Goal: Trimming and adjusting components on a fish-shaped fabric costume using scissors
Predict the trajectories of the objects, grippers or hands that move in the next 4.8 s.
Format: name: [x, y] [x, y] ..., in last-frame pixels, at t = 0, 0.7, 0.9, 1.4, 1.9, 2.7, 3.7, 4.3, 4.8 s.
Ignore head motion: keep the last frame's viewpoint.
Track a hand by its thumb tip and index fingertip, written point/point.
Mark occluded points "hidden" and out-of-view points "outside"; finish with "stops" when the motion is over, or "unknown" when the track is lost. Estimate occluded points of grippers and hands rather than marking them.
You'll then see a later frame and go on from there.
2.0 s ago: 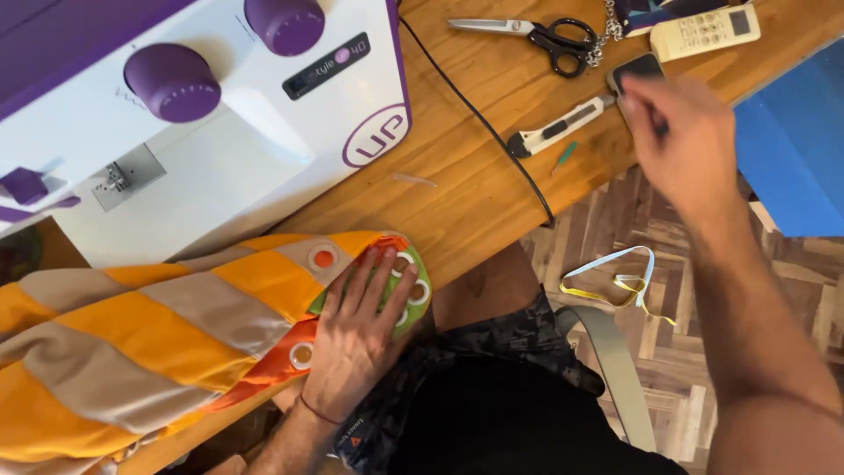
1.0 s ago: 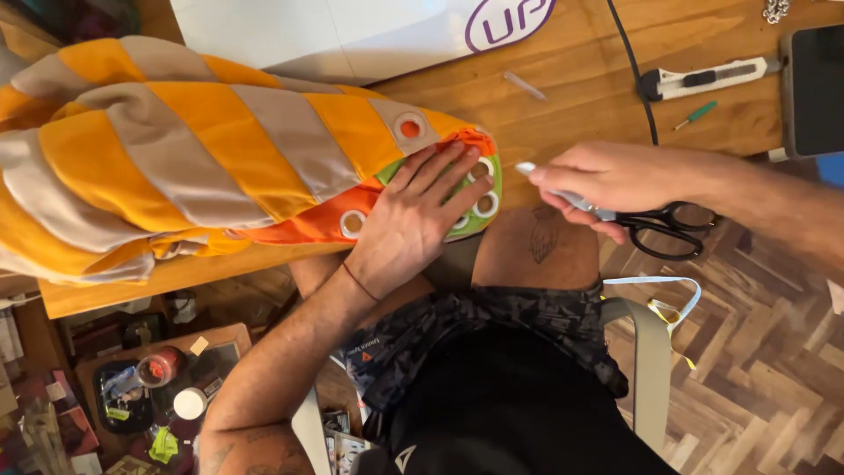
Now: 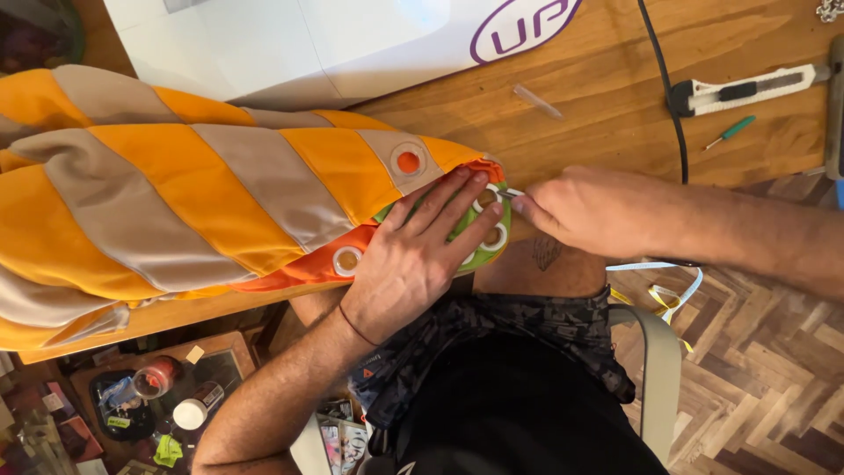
left hand: [480, 234]/[501, 205] [471, 237]/[495, 208] [468, 240]/[496, 210] [471, 238]/[494, 211] [471, 239]/[493, 208] [459, 241]/[486, 213] stops
right hand: [517, 205]/[560, 224] [553, 225]/[549, 216] [525, 202]/[569, 220] [514, 206]/[558, 218] [517, 208]/[563, 217] [525, 210]/[559, 211] [565, 223]/[572, 200] [543, 224]/[561, 215] [518, 206]/[557, 204]

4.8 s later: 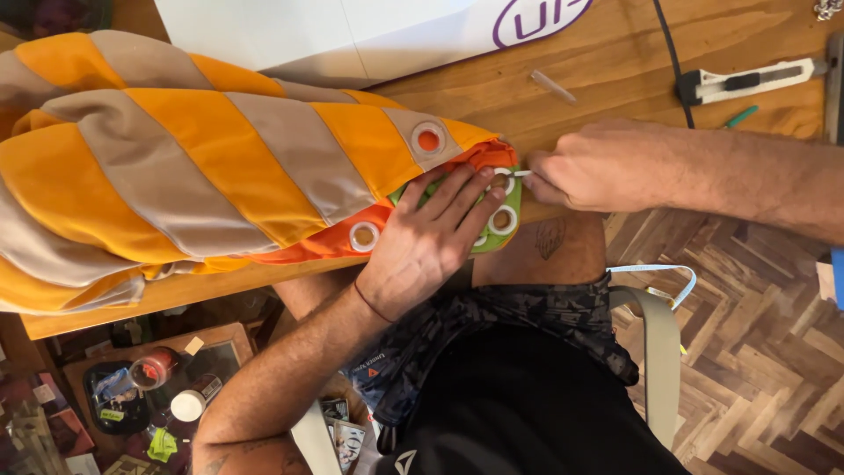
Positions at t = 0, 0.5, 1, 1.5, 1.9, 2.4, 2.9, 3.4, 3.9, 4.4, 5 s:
right hand: [530, 189]/[568, 188] [528, 193]/[570, 195] [520, 177]/[572, 195] [525, 187]/[566, 184] [529, 185]/[565, 183] [530, 190]/[560, 176] [538, 205]/[559, 190] [524, 185]/[549, 183] [523, 185]/[551, 183] [524, 191]/[551, 176] [518, 185]/[548, 177]

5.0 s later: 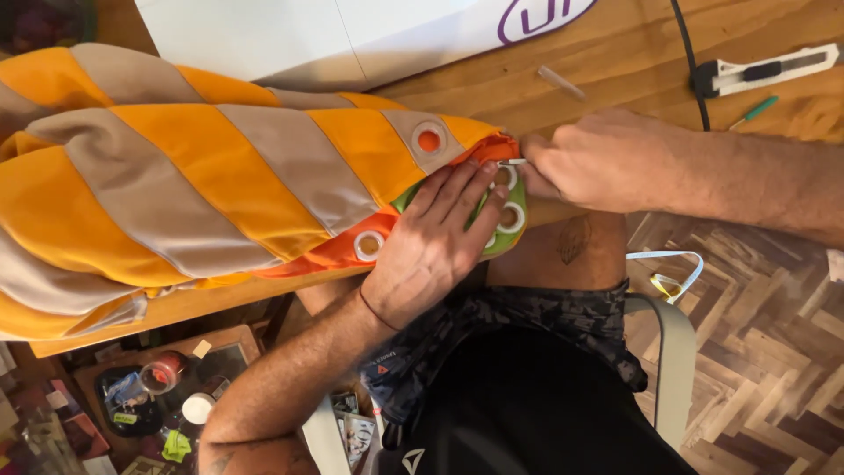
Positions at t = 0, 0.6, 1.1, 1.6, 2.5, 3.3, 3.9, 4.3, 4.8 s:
black-handled scissors: [517, 161] [516, 164] [520, 161] [532, 166] [527, 177] [527, 179] [519, 184] [518, 193] [512, 199]
left hand: [484, 218]/[502, 190] [486, 216]/[501, 188] [487, 214]/[499, 189] [486, 213]/[501, 187] [481, 213]/[496, 190] [482, 211]/[496, 185] [483, 213]/[496, 185] [483, 218]/[494, 189] [484, 290]/[498, 177]
right hand: [526, 184]/[557, 175] [545, 187]/[557, 173] [527, 183]/[546, 161] [539, 182]/[569, 167] [559, 183]/[559, 169] [557, 184]/[559, 164] [525, 207]/[557, 213] [534, 212]/[547, 198] [513, 223]/[538, 199]

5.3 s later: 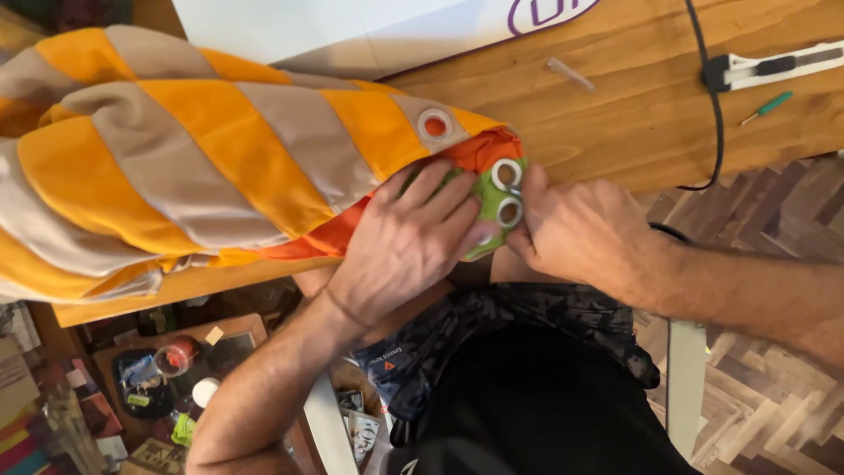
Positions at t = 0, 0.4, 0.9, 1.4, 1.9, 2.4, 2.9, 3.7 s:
black-handled scissors: [516, 193] [511, 191] [514, 191] [537, 162] [502, 168] [513, 166] [489, 196] [451, 205]
orange and grey striped fish costume: [248, 165] [241, 163] [238, 162] [224, 180] [234, 184] [246, 181] [235, 187] [267, 197]
left hand: [503, 218]/[470, 208] [483, 179]/[465, 192] [506, 172]/[487, 175] [483, 182]/[475, 177] [496, 201]/[481, 186] [476, 212]/[480, 194] [426, 204]/[418, 189] [435, 233]/[421, 218]
right hand: [512, 222]/[543, 194] [503, 215]/[538, 196] [515, 221]/[542, 193] [558, 188]/[570, 181] [510, 182]/[545, 164] [507, 189]/[561, 148] [466, 212]/[453, 189] [470, 214]/[495, 185]

